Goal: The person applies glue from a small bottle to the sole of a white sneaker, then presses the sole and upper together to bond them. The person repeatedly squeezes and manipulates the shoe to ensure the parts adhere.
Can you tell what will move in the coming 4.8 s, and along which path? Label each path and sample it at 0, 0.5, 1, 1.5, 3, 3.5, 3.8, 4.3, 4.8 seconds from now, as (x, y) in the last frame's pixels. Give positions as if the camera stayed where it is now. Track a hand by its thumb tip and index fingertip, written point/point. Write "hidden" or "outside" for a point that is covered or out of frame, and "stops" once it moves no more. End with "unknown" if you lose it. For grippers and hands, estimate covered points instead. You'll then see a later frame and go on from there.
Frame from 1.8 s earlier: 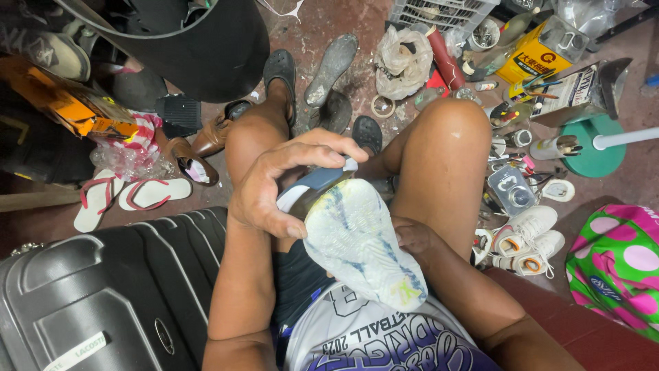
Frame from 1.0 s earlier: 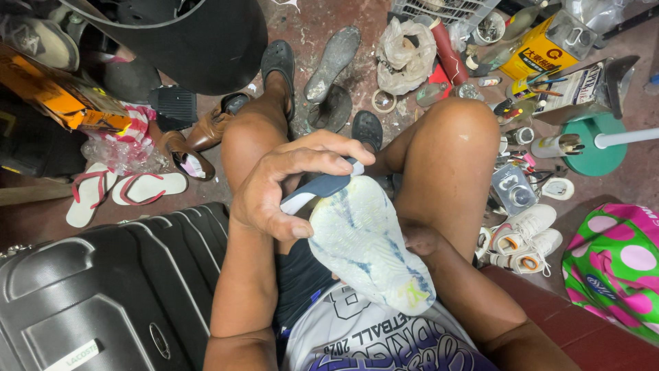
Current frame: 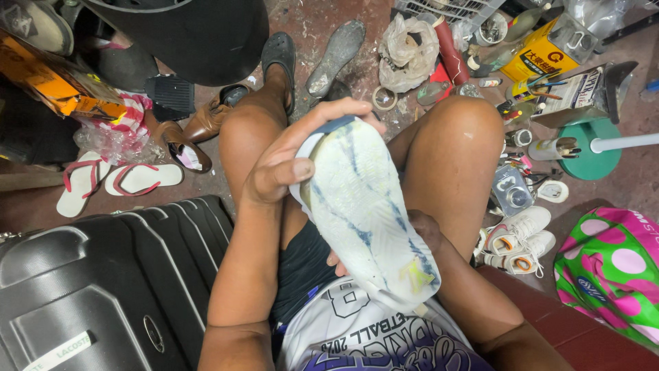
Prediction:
white knit sneaker upper with lime stripes: (369, 214) (365, 220) (384, 265) (384, 278) (360, 226) (348, 171) (346, 153) (337, 34) (320, 11)
white sneaker sole: (305, 175) (298, 183) (315, 186) (309, 207) (288, 194) (297, 194) (302, 184) (312, 104) (312, 86)
left hand: (300, 170)/(359, 115) (303, 147)/(365, 130) (314, 238)/(360, 167) (303, 282)/(358, 195) (293, 164)/(350, 147) (257, 75)/(306, 81) (258, 55)/(298, 65) (233, 4)/outside (274, 11)/outside
right hand: (383, 271)/(335, 253) (389, 274)/(341, 258) (419, 267)/(379, 250) (418, 271)/(390, 270) (413, 288)/(372, 269) (396, 281)/(425, 224) (396, 261)/(431, 205) (378, 63)/(412, 43) (322, 33)/outside

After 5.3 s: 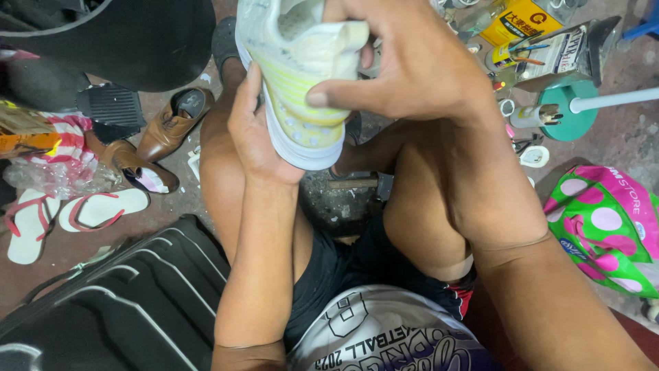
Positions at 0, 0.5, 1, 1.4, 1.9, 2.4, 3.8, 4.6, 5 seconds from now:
white knit sneaker upper with lime stripes: (299, 57) (294, 46) (296, 68) (289, 74) (290, 81) (289, 63) (307, 80) (302, 72) (299, 97)
white sneaker sole: (299, 136) (284, 110) (284, 121) (293, 135) (293, 147) (298, 126) (300, 133) (299, 130) (313, 149)
left hand: (244, 69)/(299, 44) (247, 84)/(283, 50) (246, 86)/(279, 50) (242, 87)/(278, 52) (225, 88)/(284, 52) (240, 83)/(295, 56) (260, 83)/(307, 66) (261, 100)/(260, 73) (260, 98)/(264, 78)
right hand: (325, 98)/(342, 42) (361, 110)/(354, 54) (338, 137)/(343, 93) (310, 126)/(328, 84) (297, 118)/(298, 69) (300, 78)/(303, 45) (327, 91)/(333, 53) (322, 108)/(352, 86) (314, 133)/(326, 102)

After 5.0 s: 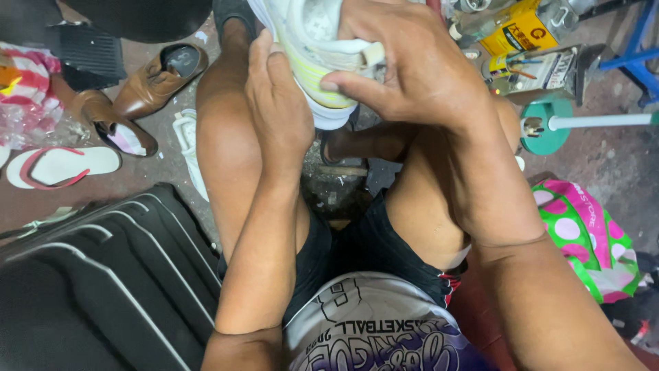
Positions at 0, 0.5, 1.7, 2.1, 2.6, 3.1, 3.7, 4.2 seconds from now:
white knit sneaker upper with lime stripes: (319, 46) (306, 39) (280, 46) (260, 55) (249, 79) (244, 75) (257, 92) (257, 89)
white sneaker sole: (321, 111) (317, 97) (352, 41) (324, 53) (313, 64) (294, 50) (326, 80) (315, 75)
left hand: (274, 43)/(277, 24) (258, 37)/(282, 15) (340, 118)/(316, 86) (322, 116)/(294, 91) (303, 138)/(292, 118) (308, 127)/(288, 130) (307, 126)/(295, 115) (294, 113)/(294, 77)
right hand: (336, 86)/(355, 53) (342, 60)/(366, 2) (394, 47)/outside (355, 76)/(332, 23) (319, 121)/(327, 35) (330, 91)/(326, 30) (341, 113)/(348, 44) (356, 104)/(322, 48)

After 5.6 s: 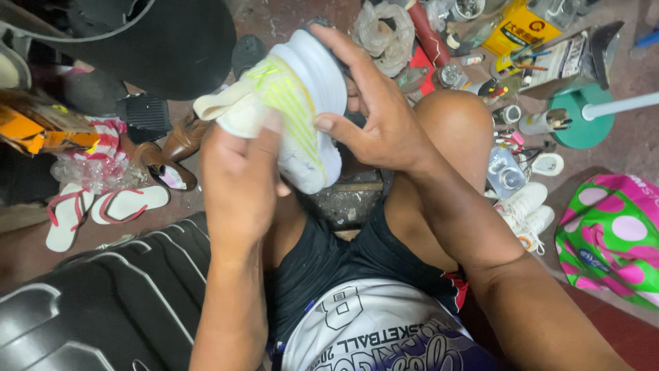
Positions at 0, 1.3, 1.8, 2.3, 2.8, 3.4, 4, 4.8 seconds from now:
white knit sneaker upper with lime stripes: (278, 118) (251, 203) (262, 196) (268, 194) (265, 204) (274, 222) (291, 198) (251, 169)
white sneaker sole: (321, 88) (282, 166) (287, 160) (309, 163) (284, 163) (322, 186) (360, 192) (291, 142)
left hand: (267, 110)/(278, 102) (261, 183)/(250, 176) (276, 180)/(251, 204) (282, 193)/(258, 208) (281, 193)/(258, 225) (318, 236)/(308, 215) (310, 228)/(314, 212) (289, 215)/(294, 176)
right hand: (313, 120)/(324, 29) (295, 198)/(284, 133) (286, 187)/(283, 114) (315, 148)/(297, 97) (294, 178)/(278, 126) (351, 192)/(272, 134) (372, 213)/(333, 143) (355, 165)/(315, 142)

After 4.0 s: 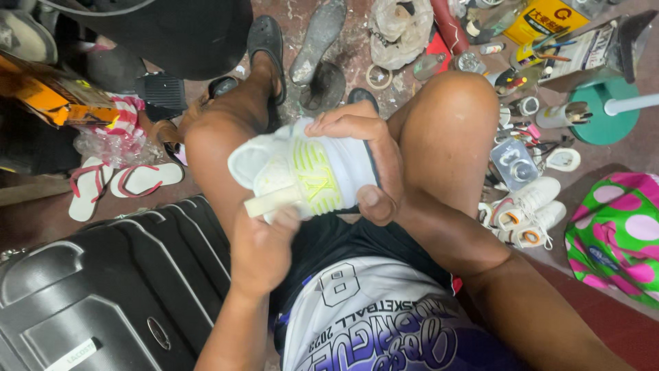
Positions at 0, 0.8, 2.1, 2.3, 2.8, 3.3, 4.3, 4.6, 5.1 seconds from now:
white knit sneaker upper with lime stripes: (288, 175) (251, 147) (277, 176) (227, 198) (218, 188) (223, 184) (217, 183) (216, 180) (264, 209)
white sneaker sole: (352, 170) (288, 121) (309, 155) (248, 164) (218, 153) (219, 149) (215, 144) (213, 144) (253, 183)
left hand: (306, 205)/(312, 192) (286, 192)/(293, 157) (293, 188)/(292, 174) (230, 193)/(223, 183) (203, 182)/(195, 182) (246, 198)/(219, 195) (278, 195)/(268, 180) (283, 191)/(265, 181) (248, 205)/(217, 168)
right hand: (362, 189)/(328, 123) (347, 143)/(312, 122) (309, 146)/(287, 130) (306, 218)/(285, 150) (303, 182)/(287, 140) (301, 181)/(285, 147) (284, 166)/(287, 153) (284, 169)/(285, 154) (291, 193)/(288, 165)

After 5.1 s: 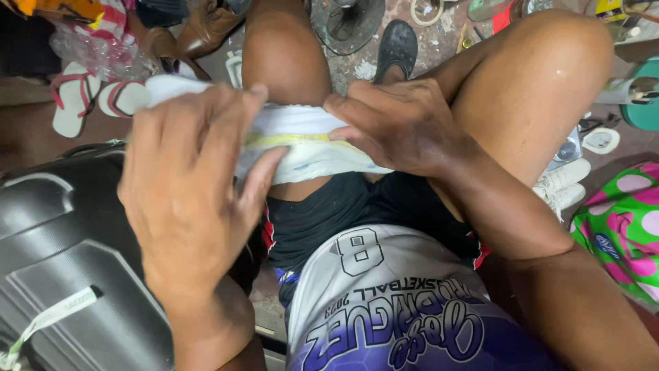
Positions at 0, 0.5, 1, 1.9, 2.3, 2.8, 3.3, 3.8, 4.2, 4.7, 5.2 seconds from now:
white knit sneaker upper with lime stripes: (293, 155) (359, 198) (383, 167) (379, 188) (387, 132) (389, 90) (396, 88) (416, 73) (413, 80) (422, 65) (432, 63)
white sneaker sole: (283, 118) (351, 135) (353, 114) (363, 126) (334, 101) (340, 117) (353, 105) (360, 84) (363, 88) (372, 74) (383, 74)
left hand: (283, 149)/(252, 91) (337, 165)/(335, 144) (336, 146)/(339, 131) (358, 162)/(342, 146) (343, 124)/(334, 120) (351, 54)/(323, 60) (355, 33)/(326, 49) (314, 57)/(330, 26) (351, 88)/(373, 48) (360, 83)/(380, 49) (411, 134)/(371, 55)
right hand: (330, 139)/(332, 102) (376, 120)/(342, 92) (379, 143)/(391, 96) (387, 139)/(400, 114) (416, 82)/(486, 56) (388, 147)/(420, 142) (390, 146)/(375, 118) (402, 120)/(385, 92) (405, 138)/(387, 113) (412, 125)/(396, 93) (426, 115)/(412, 93)

